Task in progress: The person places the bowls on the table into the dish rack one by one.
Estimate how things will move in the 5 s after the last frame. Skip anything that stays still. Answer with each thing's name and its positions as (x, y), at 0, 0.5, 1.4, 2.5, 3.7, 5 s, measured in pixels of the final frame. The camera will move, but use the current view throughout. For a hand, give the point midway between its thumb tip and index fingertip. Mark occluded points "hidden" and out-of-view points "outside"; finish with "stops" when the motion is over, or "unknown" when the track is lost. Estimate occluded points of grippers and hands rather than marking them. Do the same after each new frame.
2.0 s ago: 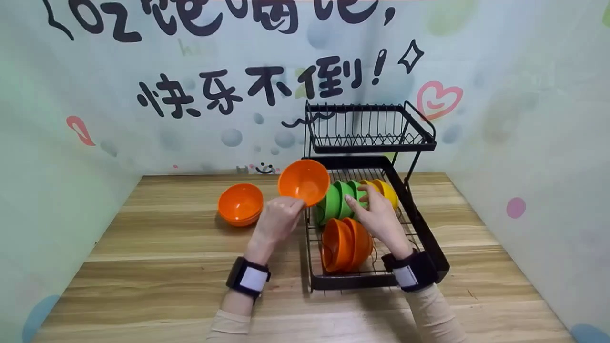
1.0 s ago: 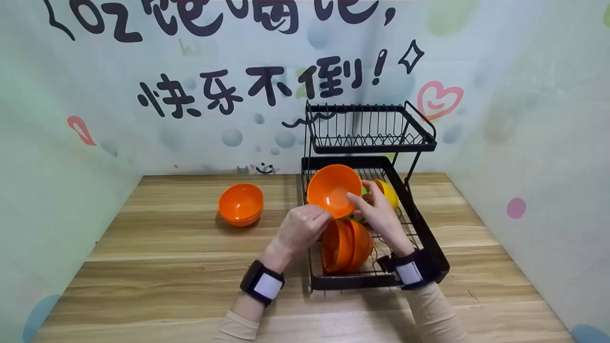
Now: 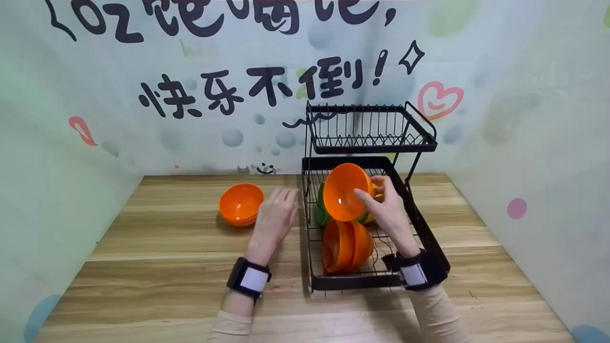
orange plastic bowl: (348, 191) (355, 193) (381, 205) (378, 236) (374, 240) (375, 242)
left hand: (297, 192) (271, 192) (251, 211) (249, 212) (251, 212) (257, 211)
right hand: (360, 178) (366, 177) (384, 186) (371, 212) stops

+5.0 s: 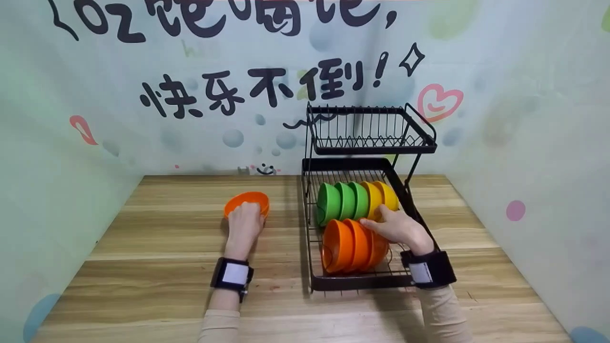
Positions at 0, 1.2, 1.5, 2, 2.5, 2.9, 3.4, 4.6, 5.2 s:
orange plastic bowl: (246, 202) (288, 183) (306, 185) (328, 190) (340, 194) (341, 195) (352, 196) (392, 200) (397, 215)
left hand: (257, 211) (293, 199) (309, 203) (330, 210) (340, 214) (343, 218) (330, 208) (269, 211) (264, 215)
right hand: (368, 214) (369, 191) (365, 185) (357, 181) (354, 180) (353, 180) (365, 176) (396, 176) (396, 191)

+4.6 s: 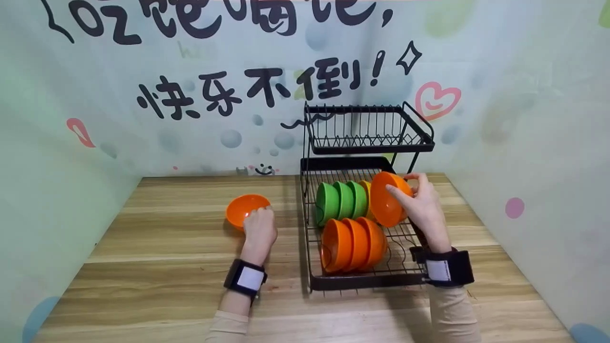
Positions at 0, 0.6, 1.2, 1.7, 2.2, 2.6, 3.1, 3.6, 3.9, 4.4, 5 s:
orange plastic bowl: (390, 199) (396, 214) (394, 228) (391, 236) (390, 240) stops
orange plastic bowl: (246, 211) (246, 211) (246, 211) (246, 211) (248, 210) (250, 211) (253, 209) (267, 208) (278, 200) (294, 192) (316, 191)
left hand: (267, 211) (262, 216) (262, 216) (262, 217) (262, 217) (262, 219) (264, 215) (272, 213) (279, 207) (292, 205) (311, 206)
right hand: (394, 175) (393, 189) (388, 205) (384, 206) (380, 211) (380, 216) (379, 216) (378, 209) (377, 205) (369, 197) (360, 185)

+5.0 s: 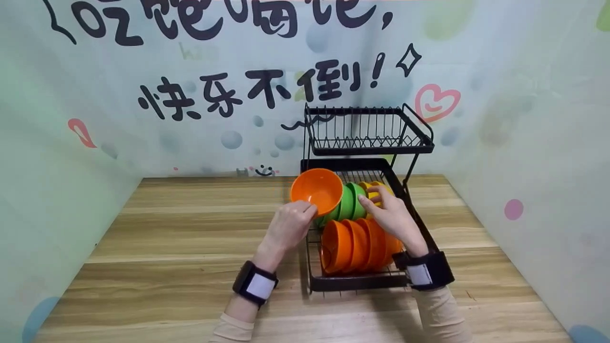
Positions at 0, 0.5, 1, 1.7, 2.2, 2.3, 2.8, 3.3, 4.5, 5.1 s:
orange plastic bowl: (316, 191) (332, 194) (338, 196) (340, 196) (351, 193) (354, 192) (368, 189) (381, 188) (409, 203) (408, 226)
left hand: (311, 207) (324, 210) (332, 213) (339, 215) (339, 213) (338, 213) (331, 212) (315, 214) (307, 226) (306, 226)
right hand: (360, 186) (356, 184) (355, 184) (358, 181) (368, 178) (371, 177) (385, 173) (398, 171) (413, 181) (406, 202)

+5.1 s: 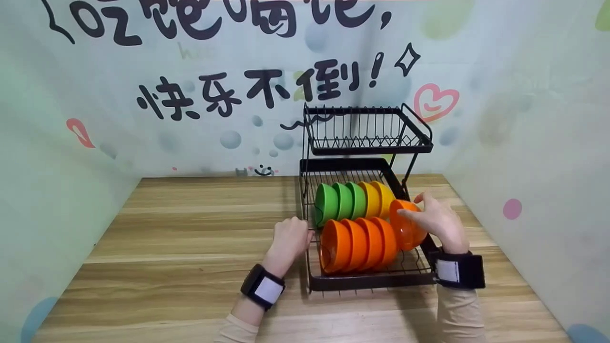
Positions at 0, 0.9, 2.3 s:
orange plastic bowl: (407, 225) (406, 240) (404, 243)
right hand: (405, 201) (397, 216) (396, 218)

